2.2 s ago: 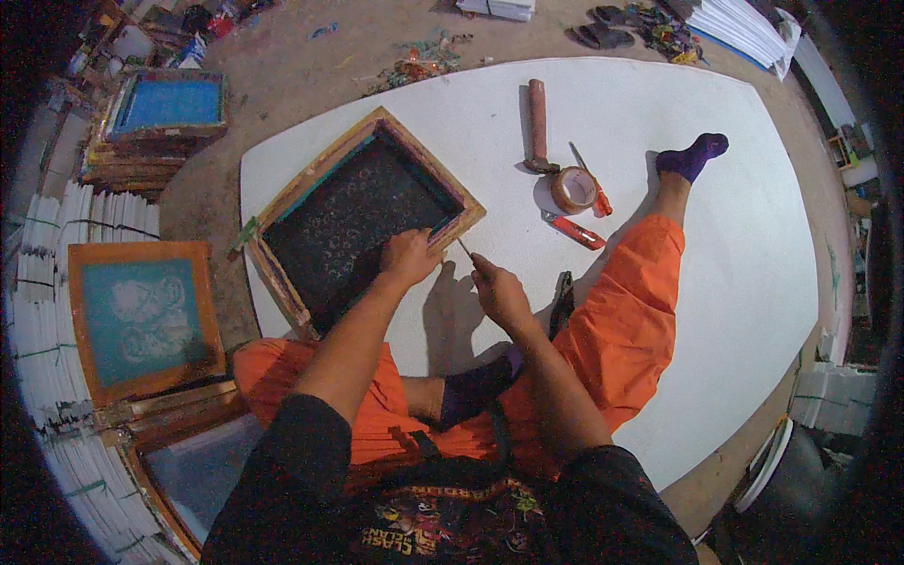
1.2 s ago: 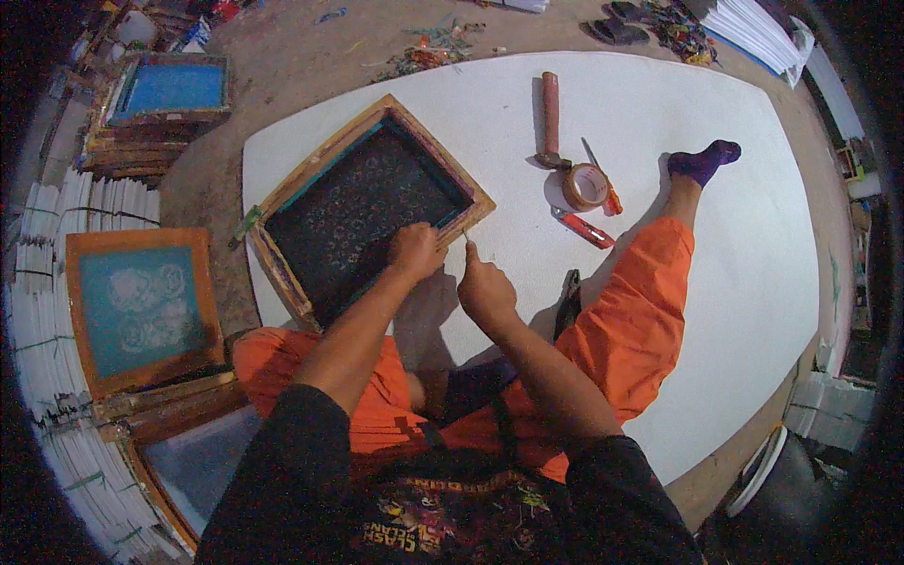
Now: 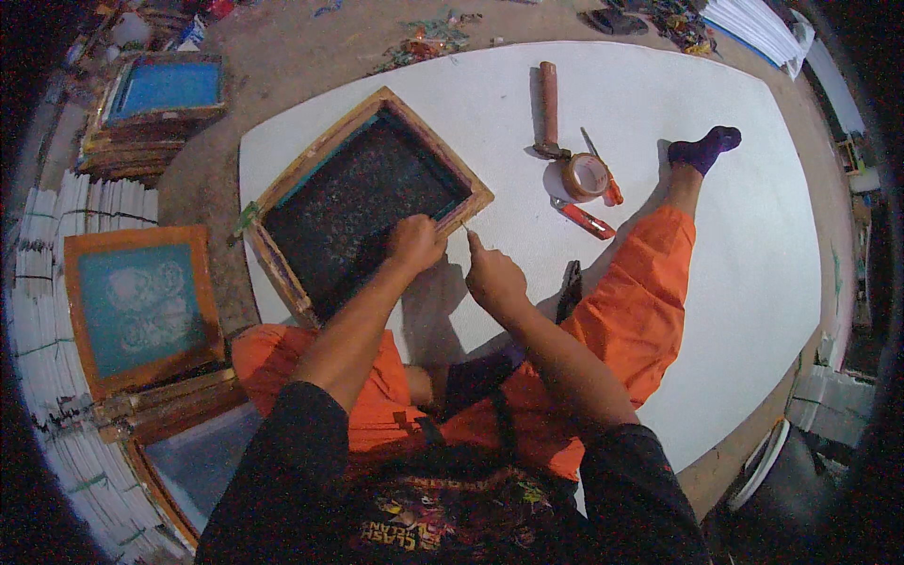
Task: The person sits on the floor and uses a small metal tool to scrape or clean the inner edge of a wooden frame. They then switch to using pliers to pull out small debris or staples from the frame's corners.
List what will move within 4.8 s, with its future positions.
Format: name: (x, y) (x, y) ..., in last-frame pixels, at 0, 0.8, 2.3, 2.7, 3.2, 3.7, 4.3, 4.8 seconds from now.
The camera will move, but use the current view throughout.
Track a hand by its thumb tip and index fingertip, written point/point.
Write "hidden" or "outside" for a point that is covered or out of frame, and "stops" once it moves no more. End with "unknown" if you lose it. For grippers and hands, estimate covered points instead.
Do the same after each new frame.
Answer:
wooden-handled screwdriver: (473, 240) (475, 240) (490, 244) (491, 241) (488, 232) (485, 229) stops
left hand: (441, 239)/(428, 235) (446, 240)/(432, 235) (446, 239)/(432, 230) (457, 234)/(441, 221) stops
right hand: (476, 268)/(475, 235) (486, 268)/(480, 236) (486, 258)/(490, 234) (489, 255)/(492, 234) (487, 249)/(489, 232) (480, 236)/(482, 219) (474, 245)/(480, 228) (482, 238)/(474, 226)

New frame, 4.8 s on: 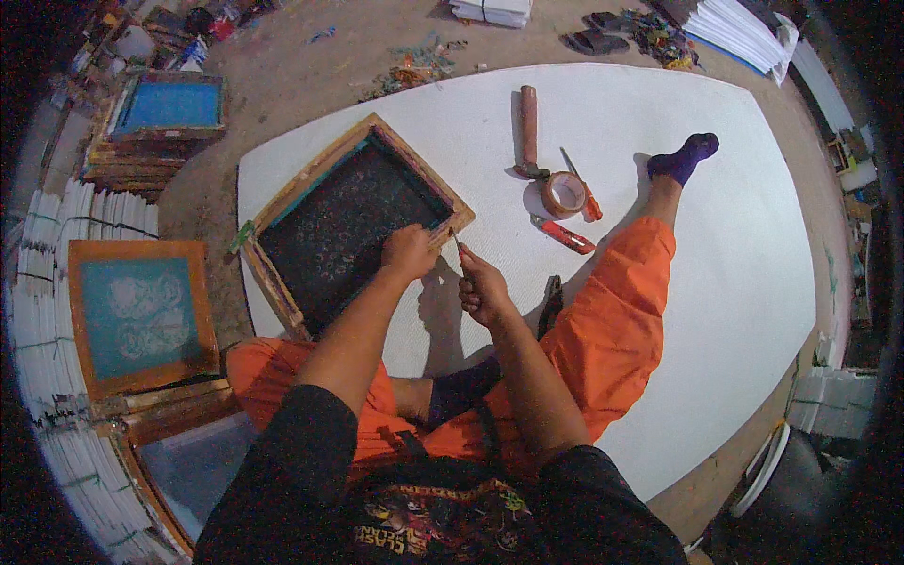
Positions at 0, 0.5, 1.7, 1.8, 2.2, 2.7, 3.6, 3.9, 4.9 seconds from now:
wooden-handled screwdriver: (462, 250) (470, 248) (471, 256) (468, 255) (461, 252) (461, 252) (484, 253) (475, 252) (463, 250)
right hand: (465, 255)/(457, 245) (467, 260)/(468, 240) (472, 273)/(470, 253) (471, 273)/(469, 253) (459, 276)/(464, 254) (460, 266)/(458, 249) (481, 267)/(483, 240) (474, 269)/(474, 250) (461, 272)/(465, 246)

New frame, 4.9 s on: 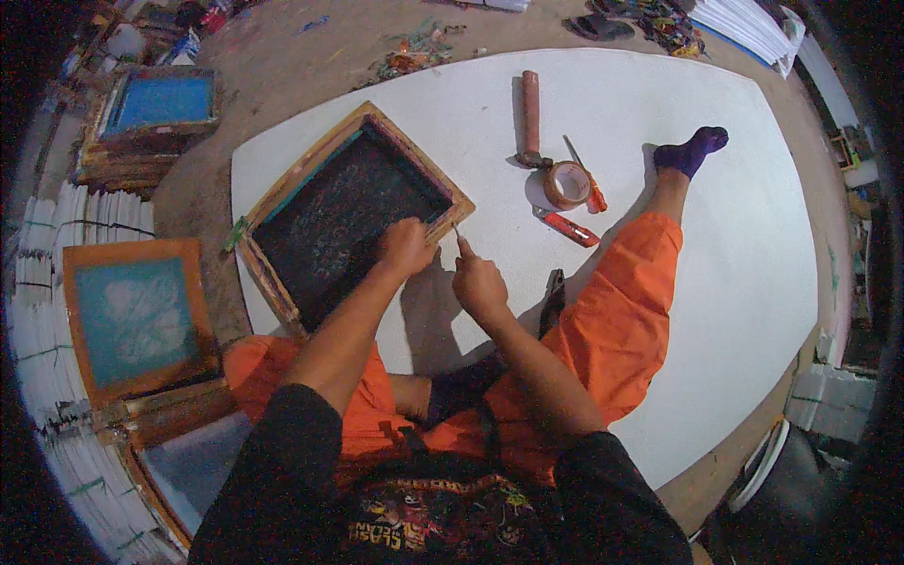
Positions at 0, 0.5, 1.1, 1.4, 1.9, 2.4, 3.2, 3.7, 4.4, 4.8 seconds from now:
left hand: (429, 245)/(419, 240) (432, 247)/(421, 238) (443, 243)/(429, 219) (445, 234)/(435, 222) (442, 235)/(436, 228) (439, 234)/(432, 227) (444, 238)/(432, 230) (443, 239)/(430, 232) (438, 237)/(427, 229) (444, 237)/(432, 223)
right hand: (460, 266)/(464, 239) (461, 252)/(458, 237) (476, 258)/(478, 233) (471, 257)/(473, 235) (461, 251)/(467, 227) (467, 240)/(460, 232) (475, 261)/(474, 238) (471, 257)/(468, 232) (468, 267)/(470, 248) (485, 239)/(469, 234)

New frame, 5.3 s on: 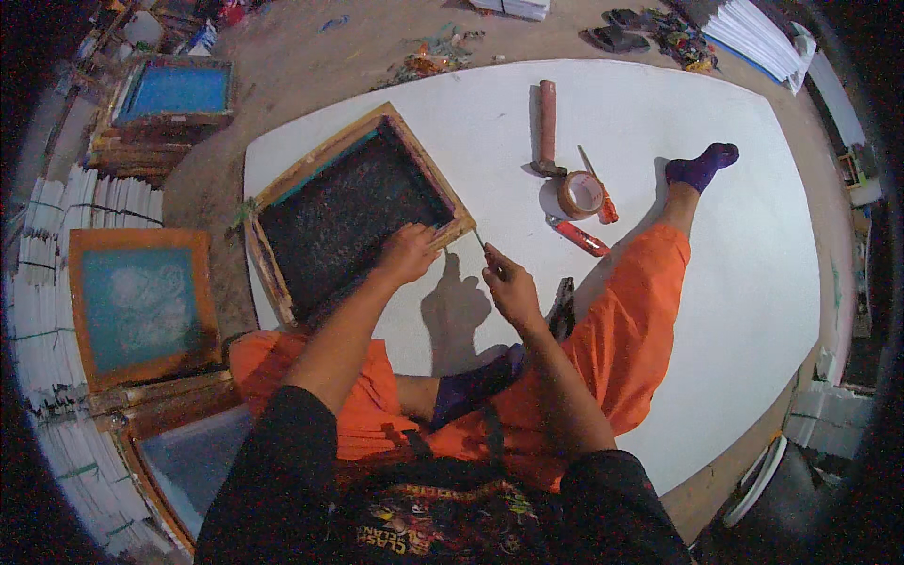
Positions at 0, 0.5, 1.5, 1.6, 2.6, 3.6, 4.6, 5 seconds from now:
wooden-handled screwdriver: (489, 253) (471, 259) (463, 251) (463, 251) (476, 256) (460, 256) (462, 254) (477, 253)
right hand: (485, 269)/(490, 241) (469, 280)/(470, 254) (453, 275)/(466, 251) (451, 274)/(465, 250) (475, 268)/(471, 254) (456, 278)/(464, 255) (462, 261)/(463, 242) (475, 262)/(470, 250)

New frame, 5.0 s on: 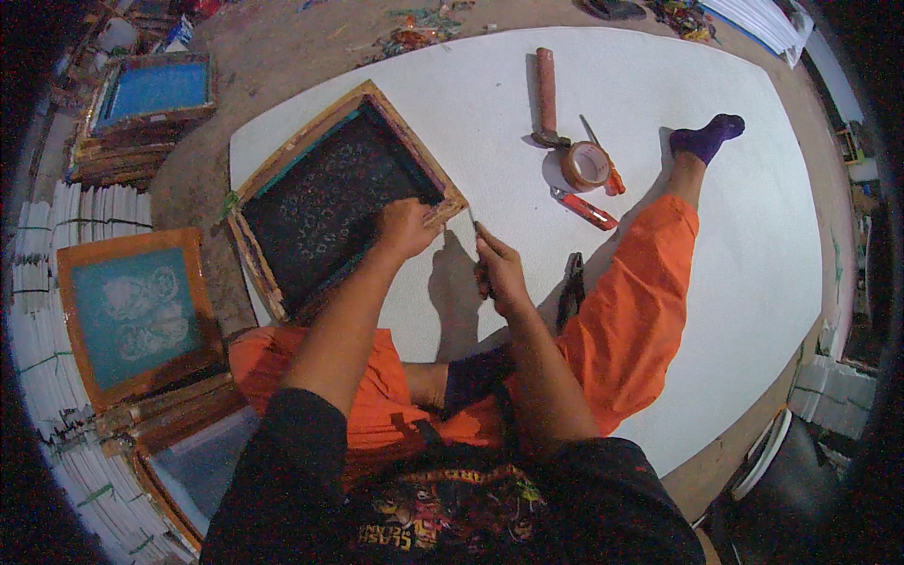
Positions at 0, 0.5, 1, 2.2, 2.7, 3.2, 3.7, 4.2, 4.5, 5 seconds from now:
wooden screen frame with black mesh: (345, 202) (343, 202) (342, 201) (355, 191) (351, 188) (377, 182) (383, 188) (379, 169) (372, 171) (352, 171)
wooden-handled screwdriver: (479, 230) (473, 224) (479, 206) (515, 195) (548, 188) (613, 204) (610, 197) stops
black pliers: (572, 285) (572, 285) (572, 285) (572, 285) (572, 285) (572, 285) (567, 285) (525, 261) (525, 270) (501, 270)
left hand: (440, 226)/(427, 217) (440, 229)/(427, 220) (438, 232)/(429, 220) (401, 264)/(380, 235) (381, 275)/(359, 278) (438, 244)/(413, 249) (399, 308)/(384, 276) (402, 281)/(394, 253) (400, 282)/(389, 252) (412, 270)/(387, 247)
right hand: (478, 240)/(471, 228) (473, 247)/(474, 225) (490, 232)/(482, 211) (519, 231)/(523, 203) (555, 214)/(556, 200) (592, 213)/(610, 205) (559, 277)/(576, 257) (527, 249)/(544, 233) (520, 264)/(542, 256) (503, 259)/(506, 261)

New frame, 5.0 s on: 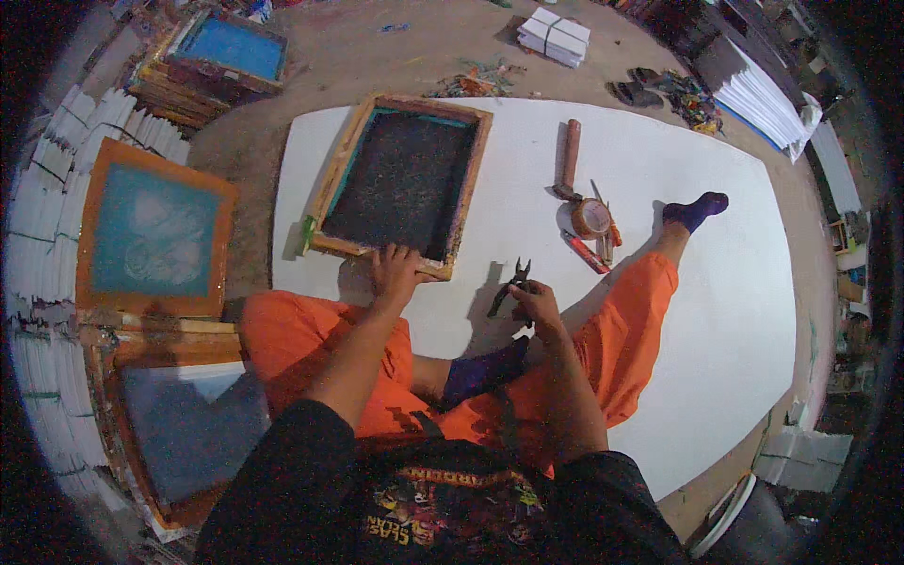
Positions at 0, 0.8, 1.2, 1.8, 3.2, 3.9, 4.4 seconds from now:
black pliers: (514, 288) (455, 300) (454, 296) (464, 288) (467, 297) (454, 284) (453, 284)
right hand: (513, 286)/(514, 290) (455, 296)/(453, 302) (451, 295)/(451, 297) (458, 288)/(460, 296) (458, 298)/(454, 301) (448, 283)/(448, 295) (443, 288)/(440, 293)

